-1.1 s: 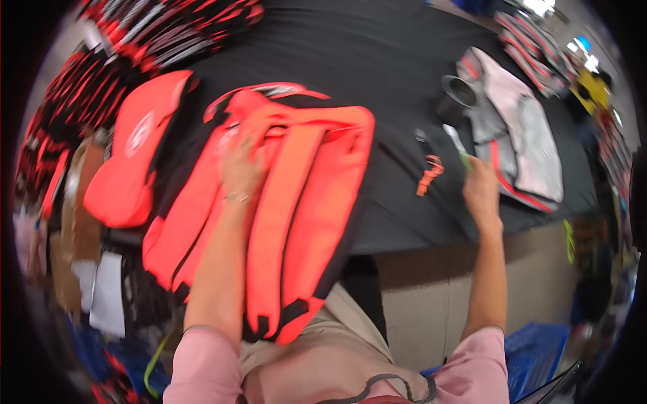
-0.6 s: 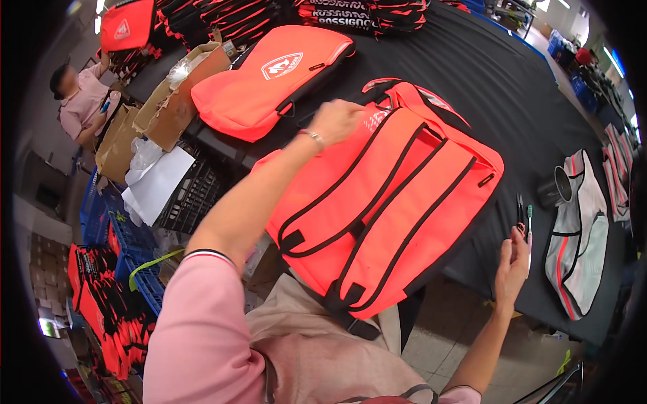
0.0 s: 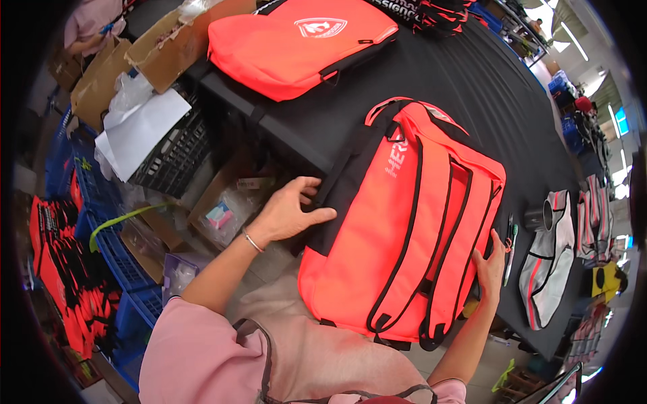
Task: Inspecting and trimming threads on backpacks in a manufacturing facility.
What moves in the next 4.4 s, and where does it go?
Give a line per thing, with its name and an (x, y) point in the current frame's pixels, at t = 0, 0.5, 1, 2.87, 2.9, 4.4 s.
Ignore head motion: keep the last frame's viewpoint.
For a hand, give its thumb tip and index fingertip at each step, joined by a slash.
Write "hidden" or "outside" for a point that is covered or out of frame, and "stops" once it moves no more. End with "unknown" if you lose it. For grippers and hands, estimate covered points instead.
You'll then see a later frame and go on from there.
neon red backpack with black-edged straps: (406, 230) (408, 228) (407, 221) (374, 129) (359, 118) (409, 227)
left hand: (333, 213)/(316, 182) (347, 238)/(339, 218) (347, 240)/(340, 222) (171, 93)/(169, 74) (161, 76)/(162, 61) (430, 195)/(437, 153)
right hand: (476, 250)/(494, 230) (352, 179)/(370, 184) (361, 186)/(364, 181) (540, 173)/(525, 175) (547, 154)/(529, 158) (495, 199)/(511, 185)

